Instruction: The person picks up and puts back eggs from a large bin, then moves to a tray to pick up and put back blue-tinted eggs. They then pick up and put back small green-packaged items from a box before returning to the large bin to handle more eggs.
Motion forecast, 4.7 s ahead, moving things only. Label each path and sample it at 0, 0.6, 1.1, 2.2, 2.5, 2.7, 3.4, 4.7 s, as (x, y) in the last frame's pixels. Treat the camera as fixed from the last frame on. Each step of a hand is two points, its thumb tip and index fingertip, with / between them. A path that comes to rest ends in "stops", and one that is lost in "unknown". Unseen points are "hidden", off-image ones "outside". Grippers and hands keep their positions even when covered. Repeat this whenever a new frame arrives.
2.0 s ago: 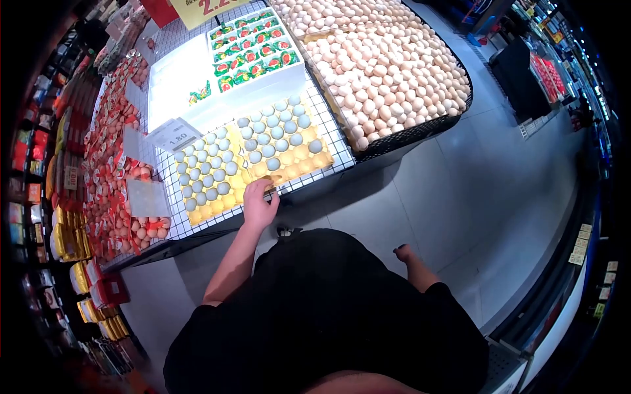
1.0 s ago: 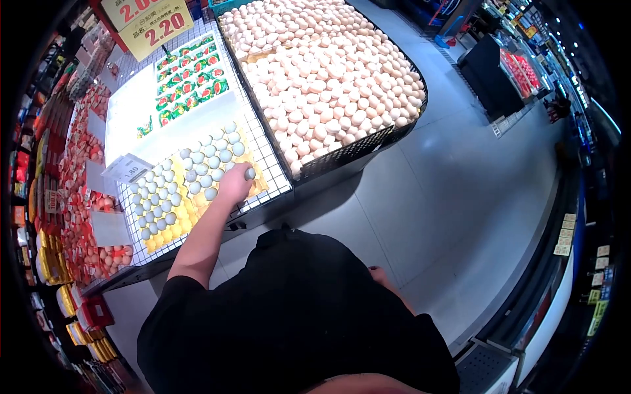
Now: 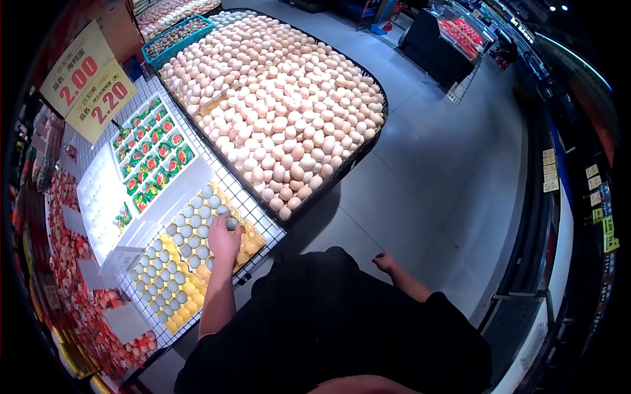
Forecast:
cream-colored egg: hidden hidden hidden (347, 105) (359, 106) (368, 106) (357, 78) hidden
left hand: (238, 225)/(229, 215) (329, 197)/(326, 189) (388, 161)/(385, 153) (350, 109)/(345, 100) (363, 110)/(357, 102) (373, 109)/(365, 103) (362, 81)/(353, 77) (390, 117)/(383, 114)
right hand: (371, 260)/(375, 258) (389, 259)/(390, 259) (421, 272)/(419, 272) (426, 181)/(425, 185) (414, 175)/(412, 179) (416, 169)/(418, 171) (412, 134)/(412, 135) (403, 139)/(400, 142)

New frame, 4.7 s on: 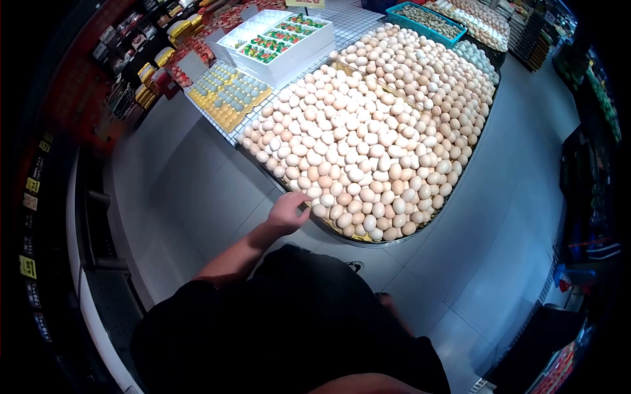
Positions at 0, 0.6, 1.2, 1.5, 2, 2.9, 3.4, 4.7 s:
left hand: (309, 210)/(311, 200) (228, 245)/(228, 237) (205, 271)/(207, 269) (197, 240)/(198, 241) (182, 196)/(183, 199) (167, 165)/(168, 167) (169, 163)/(169, 165) (179, 123)/(179, 125)
right hand: (374, 297)/(373, 294) (319, 274)/(324, 273) (245, 236)/(252, 236) (204, 185)/(211, 181) (192, 125)/(195, 124) (197, 86)/(205, 83) (214, 54)/(222, 50) (255, 35)/(257, 38)

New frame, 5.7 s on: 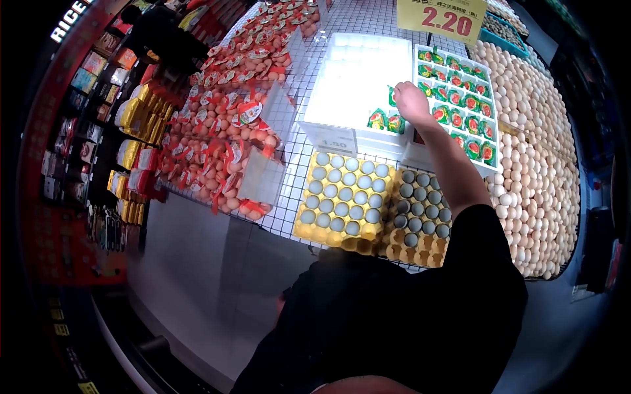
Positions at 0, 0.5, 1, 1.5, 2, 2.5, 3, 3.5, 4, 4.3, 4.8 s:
right hand: (396, 92)/(397, 93) (437, 96)/(437, 93) (381, 124)/(381, 115) (438, 111)/(441, 107) (422, 136)/(429, 122) (421, 140)/(428, 124) (420, 137)/(427, 126) (382, 223)/(386, 212) (404, 310)/(412, 303) (392, 361)/(397, 359) (406, 349)/(411, 342)

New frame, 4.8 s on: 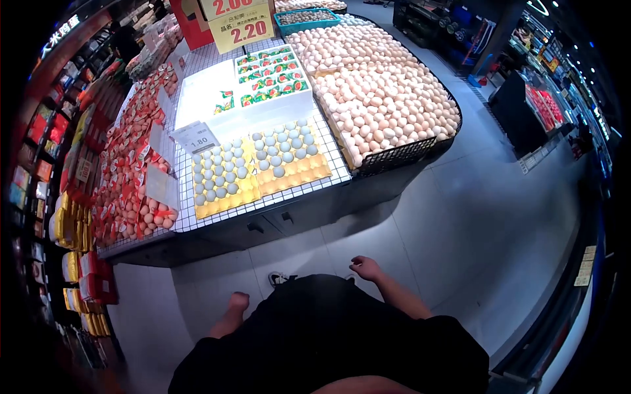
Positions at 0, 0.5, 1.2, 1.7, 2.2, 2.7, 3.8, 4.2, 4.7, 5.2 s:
left hand: (250, 295)/(248, 296) (308, 260)/(304, 256) (311, 159)/(307, 151) (302, 154)/(301, 143) (300, 154)/(296, 146) (309, 159)/(306, 151) (445, 122)/(441, 116) (443, 108)/(437, 100) stops
right hand: (350, 266)/(353, 261) (423, 303)/(426, 305) (411, 267)/(414, 269) (402, 245)/(404, 247) (405, 214)/(408, 217) (409, 231)/(412, 233) (455, 254)/(453, 258) (461, 256)/(460, 261) (477, 214)/(475, 219) (484, 201)/(483, 205)

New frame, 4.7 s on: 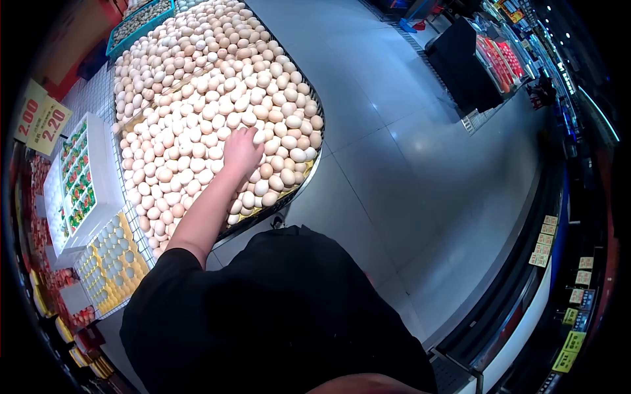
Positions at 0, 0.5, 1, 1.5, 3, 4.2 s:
cream-colored egg: hidden hidden hidden hidden (236, 158) (186, 174)
left hand: (261, 144)/(256, 132) (267, 146)/(257, 132) (259, 197)/(246, 193) (222, 194)/(209, 185) (243, 164)/(231, 156) (192, 176)/(181, 172)
right hand: (355, 270)/(355, 271) (376, 239)/(377, 240) (388, 206)/(388, 208) (365, 201)/(366, 202) stops

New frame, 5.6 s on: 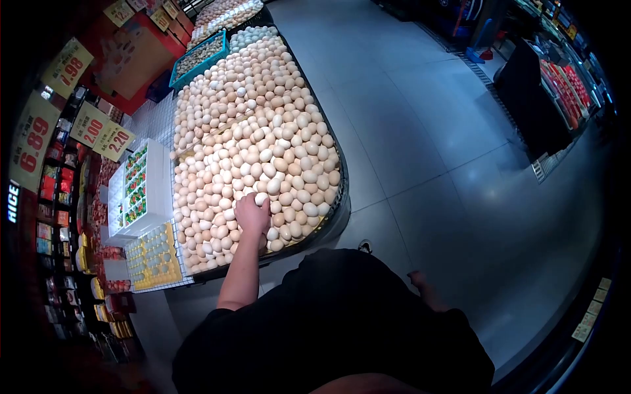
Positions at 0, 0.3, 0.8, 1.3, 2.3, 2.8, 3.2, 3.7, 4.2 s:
left hand: (268, 201)/(255, 196) (269, 205)/(257, 196) (311, 246)/(308, 236) (358, 228)/(355, 219) (409, 158)/(406, 155) (378, 101)/(377, 101) (369, 93)/(368, 94) (365, 121)/(364, 125) (376, 136)/(378, 140)
right hand: (405, 276)/(405, 276) (410, 269)/(413, 268) (407, 293)/(411, 292) (430, 271)/(430, 269) (465, 232)/(463, 233) (472, 176)/(473, 176) (454, 139)/(454, 142) (432, 81)/(433, 83) (366, 62)/(367, 66)

